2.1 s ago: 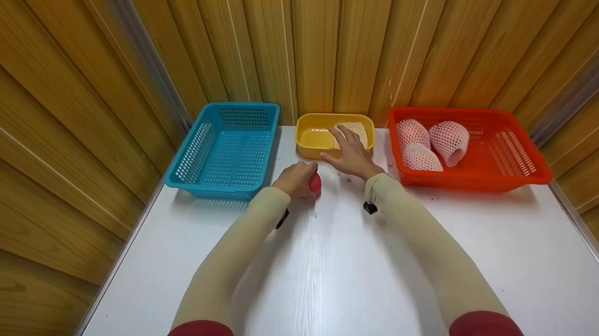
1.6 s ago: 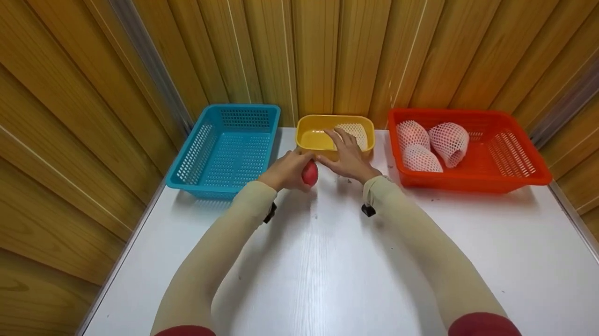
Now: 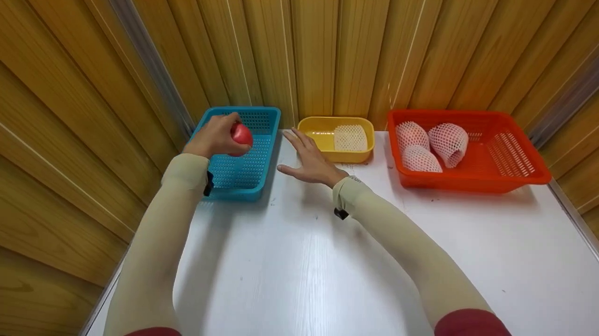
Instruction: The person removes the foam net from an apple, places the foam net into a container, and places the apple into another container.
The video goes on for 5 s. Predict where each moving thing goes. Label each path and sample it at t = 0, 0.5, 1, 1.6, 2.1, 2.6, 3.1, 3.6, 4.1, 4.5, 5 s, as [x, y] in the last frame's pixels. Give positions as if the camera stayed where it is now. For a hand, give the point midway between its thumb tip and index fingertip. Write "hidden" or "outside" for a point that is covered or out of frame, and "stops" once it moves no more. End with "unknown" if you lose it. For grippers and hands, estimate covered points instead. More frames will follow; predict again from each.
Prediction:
dark red apple: [241, 136] [221, 143] [213, 149] [213, 151] [233, 152] [246, 156] [249, 165] [251, 169] stops
left hand: [250, 141] [230, 144] [223, 149] [223, 151] [241, 152] [251, 154] [253, 162] [256, 165] stops

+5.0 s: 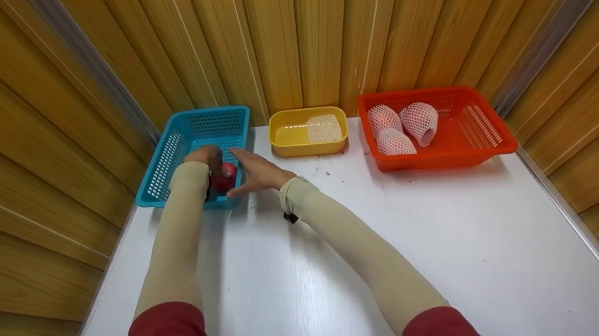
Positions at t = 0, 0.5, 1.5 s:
right hand: [233, 173] [253, 153] unknown

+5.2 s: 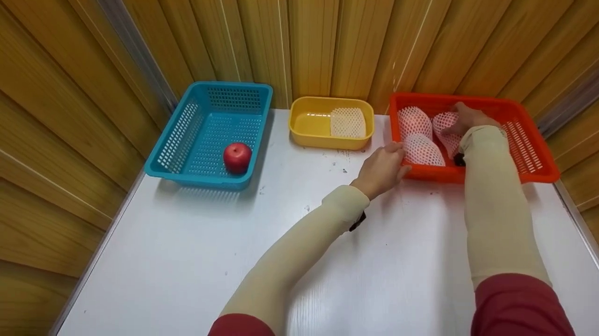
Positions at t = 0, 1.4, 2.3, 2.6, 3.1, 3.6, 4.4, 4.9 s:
light red apple: [447, 126] [447, 126] [448, 121] [449, 115] [455, 107] [462, 103] [461, 102] [460, 98]
white foam net: [448, 132] [447, 131] [448, 127] [451, 123] [457, 116] [465, 113] [464, 112] [461, 108]
left hand: [414, 165] [414, 165] [414, 166] [414, 165] [415, 163] [413, 163] [413, 166] [395, 162]
right hand: [452, 124] [451, 128] [450, 121] [450, 112] [456, 104] [460, 101] [460, 102] [466, 94]

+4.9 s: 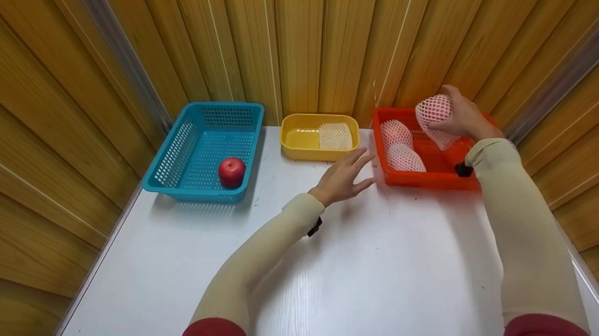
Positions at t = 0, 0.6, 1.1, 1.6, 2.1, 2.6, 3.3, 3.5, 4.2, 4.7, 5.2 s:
light red apple: [434, 111] [431, 115] [422, 117] [412, 125] [398, 129] [376, 137] [352, 149] [348, 152] [334, 164] [325, 172] [317, 180]
white foam net: [436, 119] [431, 121] [420, 122] [408, 127] [395, 132] [374, 139] [351, 152] [347, 154] [334, 167] [325, 175] [317, 183]
left hand: [379, 171] [343, 167] [320, 167] [313, 169] [310, 169] [307, 169] [304, 167] [303, 168] [299, 169] stops
right hand: [439, 107] [435, 117] [425, 119] [415, 130] [401, 134] [378, 143] [355, 155] [352, 158] [337, 170] [328, 177] [320, 183]

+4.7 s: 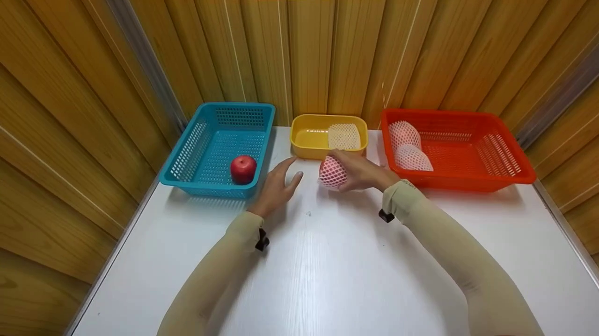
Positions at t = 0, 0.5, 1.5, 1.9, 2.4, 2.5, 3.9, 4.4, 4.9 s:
light red apple: [333, 171] [325, 178] [325, 182] [323, 182] [325, 182] [325, 182] [324, 179] stops
white foam net: [333, 174] [325, 181] [325, 184] [324, 184] [326, 184] [325, 184] [330, 181] stops
left hand: [305, 167] [305, 167] [304, 169] [304, 169] [308, 173] [310, 175] [326, 179] stops
right hand: [336, 176] [328, 181] [327, 185] [327, 184] [328, 184] [328, 184] [333, 183] [339, 181] [340, 180]

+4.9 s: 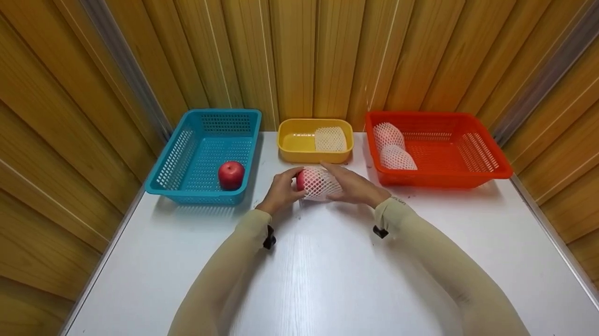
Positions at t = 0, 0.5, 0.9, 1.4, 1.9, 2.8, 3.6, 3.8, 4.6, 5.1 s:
light red apple: [308, 181] [302, 182] [297, 183] [290, 188] stops
white foam net: [320, 183] [316, 182] [312, 183] [311, 182] [313, 179] [315, 148] [309, 127] [309, 125] [301, 125] [297, 130]
left hand: [311, 183] [309, 182] [305, 183] [299, 187] stops
right hand: [328, 183] [327, 181] [326, 182] [328, 179] [327, 175] [323, 146] [323, 131] [320, 130] [310, 131] [305, 138]

